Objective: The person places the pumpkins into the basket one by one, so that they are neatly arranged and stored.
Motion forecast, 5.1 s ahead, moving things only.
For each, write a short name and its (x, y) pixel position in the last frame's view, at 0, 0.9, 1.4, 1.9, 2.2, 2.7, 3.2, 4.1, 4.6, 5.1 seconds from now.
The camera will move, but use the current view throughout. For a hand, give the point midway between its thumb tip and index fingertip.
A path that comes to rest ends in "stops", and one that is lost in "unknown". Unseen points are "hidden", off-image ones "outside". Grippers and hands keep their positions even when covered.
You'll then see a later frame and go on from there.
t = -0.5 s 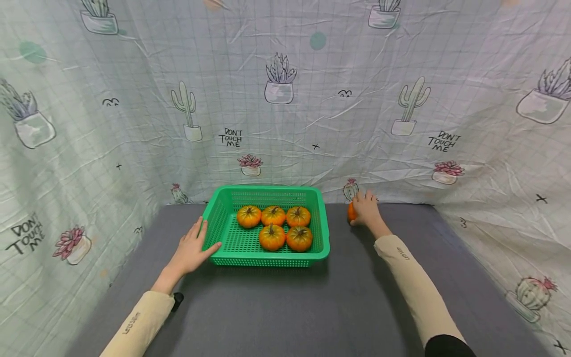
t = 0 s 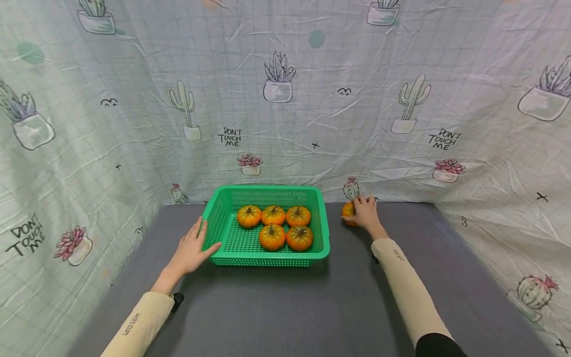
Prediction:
small orange pumpkin: (352, 213) (351, 213) (350, 214) (350, 215) (348, 217) (345, 215) (344, 215) (313, 215) (285, 213) (266, 207)
right hand: (347, 211) (347, 209) (347, 211) (346, 212) (343, 213) (341, 213) (338, 214) (304, 214) (274, 211) (257, 206)

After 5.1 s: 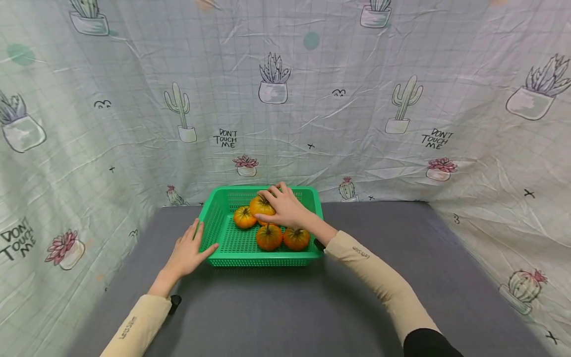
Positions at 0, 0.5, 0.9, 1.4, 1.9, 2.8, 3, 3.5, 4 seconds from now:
small orange pumpkin: (262, 207) (249, 216) (244, 218) (237, 227) (240, 233) (239, 240) stops
right hand: (254, 206) (241, 213) (235, 217) (230, 228) (233, 235) (233, 239) unknown

